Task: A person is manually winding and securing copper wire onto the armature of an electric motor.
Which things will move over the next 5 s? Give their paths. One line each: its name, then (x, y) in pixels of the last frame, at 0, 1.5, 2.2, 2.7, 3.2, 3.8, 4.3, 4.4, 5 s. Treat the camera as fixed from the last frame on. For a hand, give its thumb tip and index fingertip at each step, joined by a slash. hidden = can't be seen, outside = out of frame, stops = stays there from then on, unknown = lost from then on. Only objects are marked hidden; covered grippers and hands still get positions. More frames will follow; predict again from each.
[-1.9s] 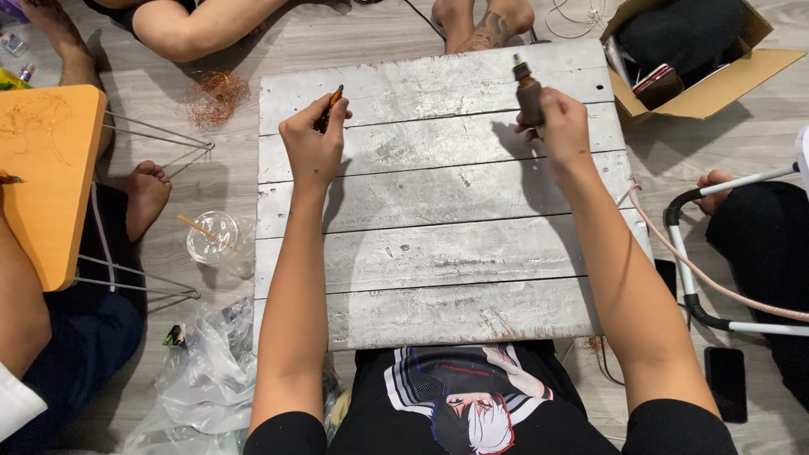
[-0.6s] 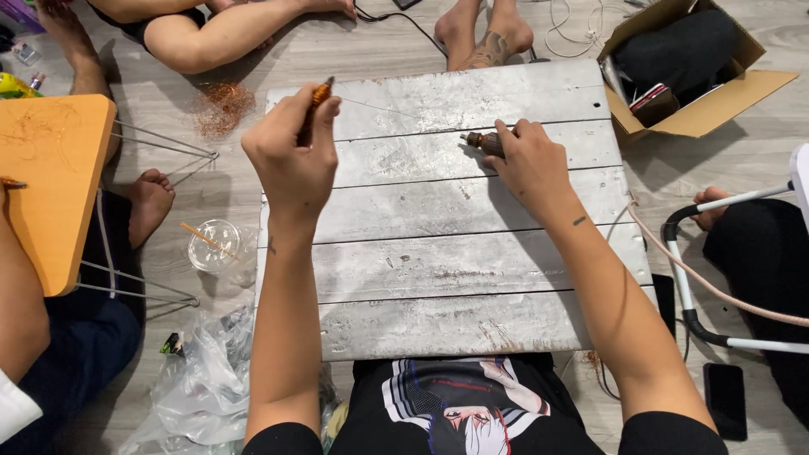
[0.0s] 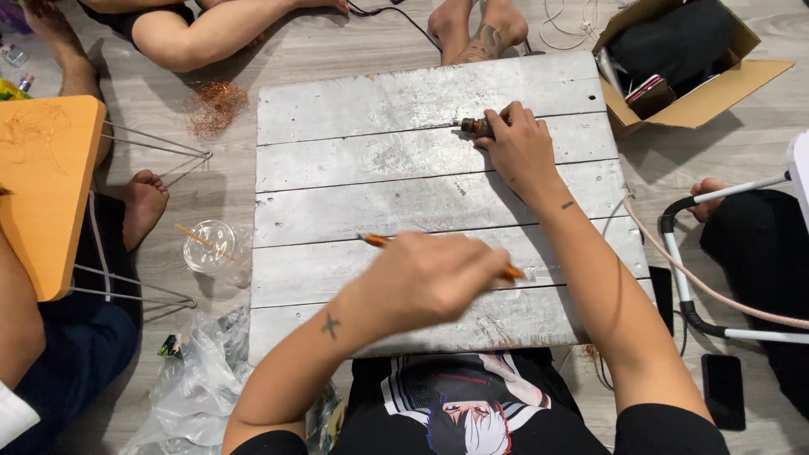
stick wound with copper wire: (440, 257) (407, 196) (400, 189) (412, 213) (406, 199) (404, 186) (408, 180) (414, 180) (414, 195)
left hand: (504, 267)/(502, 254) (430, 193)/(435, 178) (416, 189)/(412, 177) (426, 219)/(427, 209) (420, 203)/(424, 189) (414, 191)/(415, 177) (420, 186)/(414, 175) (426, 187)/(420, 176) (427, 202)/(422, 195)
right hand: (478, 139)/(488, 113) (434, 192)/(442, 193) (437, 198)/(435, 196) (442, 200)/(442, 194) (442, 191)/(443, 188) (436, 195)/(435, 194) (438, 185)/(440, 184) stops

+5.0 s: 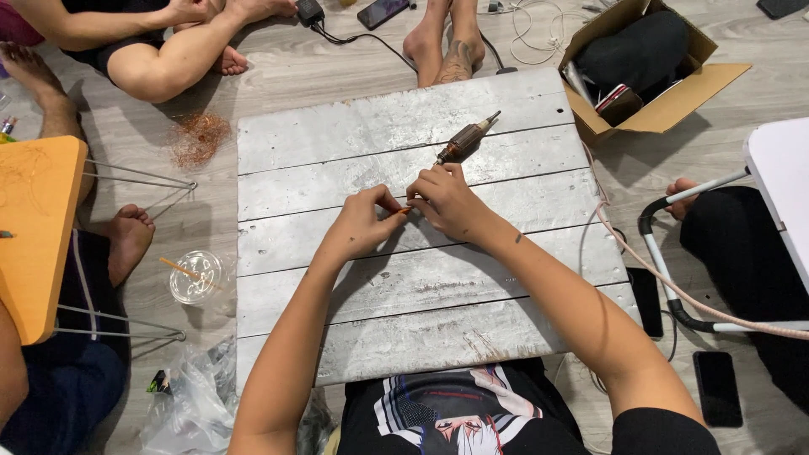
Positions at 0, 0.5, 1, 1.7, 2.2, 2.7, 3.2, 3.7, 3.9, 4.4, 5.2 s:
stick wound with copper wire: (389, 215) (383, 199) (379, 221) (377, 203) (374, 210) (366, 219) (366, 221) (372, 226) (368, 224) (344, 213) (375, 202)
left hand: (402, 220)/(398, 214) (405, 195)/(399, 185) (409, 221)/(407, 216) (403, 190)/(399, 191) (404, 199)/(393, 195) (395, 206)/(385, 202) (396, 206)/(385, 203) (408, 206)/(399, 204) (404, 209)/(396, 207) (378, 190)/(373, 194) (421, 185)/(412, 179)
right hand: (408, 202)/(413, 201) (412, 201)/(408, 195) (418, 194)/(417, 190) (437, 216)/(426, 202) outside outside outside (509, 299)/(492, 260) (455, 209)/(438, 169) (451, 178)/(446, 154) (440, 165)/(444, 140)

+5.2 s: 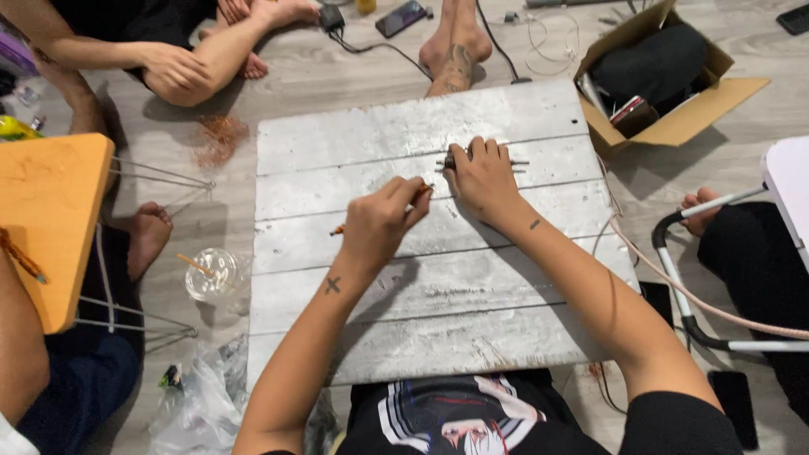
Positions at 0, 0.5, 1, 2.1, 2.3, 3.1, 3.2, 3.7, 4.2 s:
electric motor armature: (475, 162) (487, 151) (485, 193) (474, 164) (465, 156) stops
stick wound with copper wire: (383, 210) (381, 229) (302, 132) (412, 269) (382, 251) (393, 265) (393, 266) (376, 225) (389, 229)
left hand: (428, 195)/(419, 189) (423, 225)/(420, 220) (332, 124)/(330, 131) (450, 281)/(441, 281) (427, 266)/(419, 263) (433, 277)/(416, 284) (432, 272)/(420, 276) (399, 226)/(399, 227) (405, 234)/(408, 237)
right hand: (447, 175)/(452, 152) (485, 159)/(478, 144) (476, 208)/(474, 184) (475, 177)/(457, 138) (454, 226)/(417, 207) (439, 256)/(443, 256) (438, 257)/(441, 253) (421, 235)/(420, 238) (418, 238)/(418, 236)

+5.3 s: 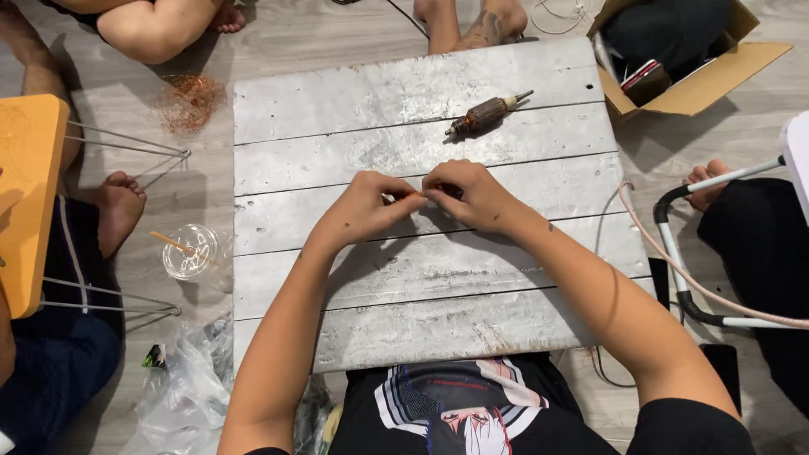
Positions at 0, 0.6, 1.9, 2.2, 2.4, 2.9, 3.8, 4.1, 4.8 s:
electric motor armature: (485, 115) (485, 115) (476, 125) (489, 119) (491, 135) (510, 109) (511, 115) (502, 151) (490, 149)
stick wound with copper wire: (396, 200) (385, 190) (393, 184) (382, 169) (371, 141) (376, 142) (330, 154) (327, 156) (299, 105)
left hand: (418, 204)/(419, 204) (408, 193)/(407, 192) (431, 166)/(421, 172) (422, 158)/(412, 161) (407, 117)/(397, 122) (405, 145)/(407, 140) (339, 109)/(347, 117) (337, 109)/(345, 118) (313, 83)/(323, 91)
right hand: (430, 193)/(426, 189) (428, 191)/(425, 187) (470, 147)/(466, 106) (481, 140)/(478, 112) (476, 156)/(475, 122) (489, 124)/(494, 102) (480, 141)/(481, 124) (473, 168)/(469, 150) (481, 146)/(468, 116)

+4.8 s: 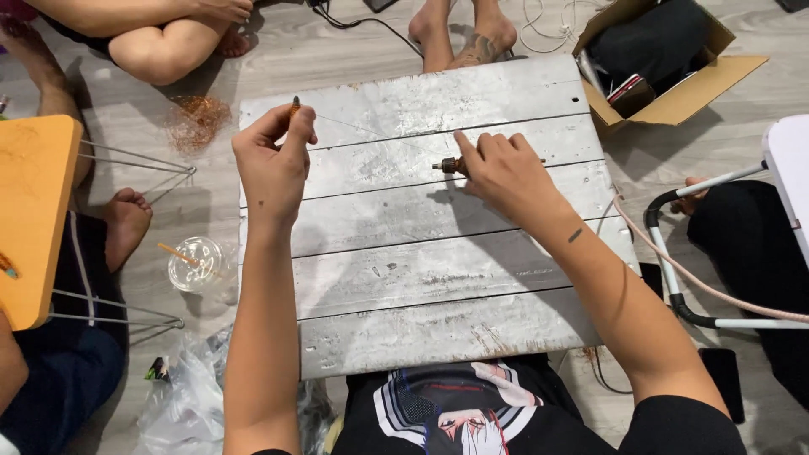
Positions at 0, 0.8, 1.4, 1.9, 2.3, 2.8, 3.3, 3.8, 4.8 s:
electric motor armature: (475, 166) (505, 147) (478, 179) (465, 161) (456, 159) (458, 143) stops
stick wound with copper wire: (293, 126) (273, 154) (261, 79) (247, 76) (334, 207) (394, 211) (392, 225) (384, 202) (396, 232)
left hand: (306, 106)/(316, 113) (270, 101)/(282, 108) (276, 50)/(283, 70) (274, 57)/(275, 53) (368, 212)/(374, 208) (414, 212)/(424, 210) (411, 230)/(405, 241) (392, 206)/(397, 215) (408, 240)/(411, 251)
right hand: (469, 163)/(456, 134) (493, 167)/(482, 155) (466, 178)/(455, 161) (451, 172)/(459, 130) (444, 172)/(442, 126) (433, 205)/(423, 201) (420, 218)/(419, 218) stops

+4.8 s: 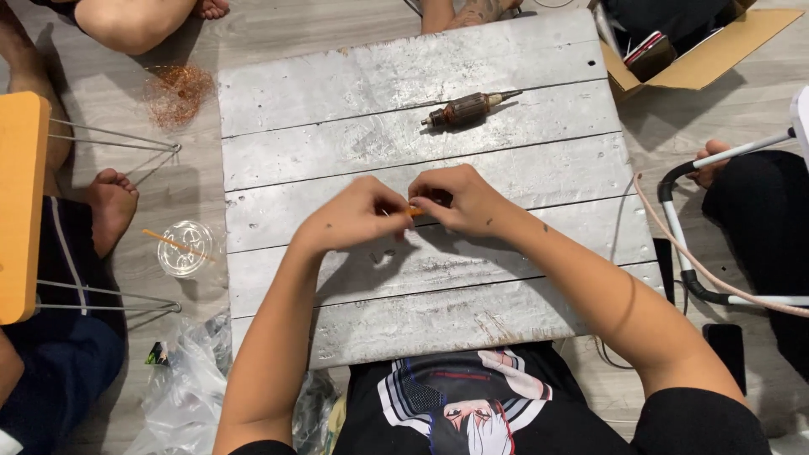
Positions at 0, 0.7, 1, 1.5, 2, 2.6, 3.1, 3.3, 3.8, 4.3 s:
electric motor armature: (466, 111) (466, 111) (466, 111) (466, 111) (466, 111) (466, 111) (461, 125) (464, 119) (460, 126) (478, 103)
stick wound with copper wire: (394, 212) (389, 211) (391, 202) (387, 186) (388, 187) (389, 175) (383, 188) (354, 178) (314, 137) (308, 128)
left hand: (406, 221)/(410, 232) (395, 215)/(399, 228) (404, 209)/(405, 223) (402, 193)/(404, 204) (399, 190)/(399, 202) (407, 166)/(404, 180) (410, 178)/(399, 182) (390, 160)/(376, 167) (330, 115)/(328, 121) (324, 114)/(329, 126)
right hand: (416, 200)/(414, 199) (409, 198)/(410, 198) (413, 193)/(417, 192) (416, 186)/(413, 183) (410, 184)/(415, 182) (430, 167)/(422, 158) (459, 136)/(446, 107) (457, 135)/(452, 103) (454, 138)/(445, 109) (473, 108)/(468, 93)

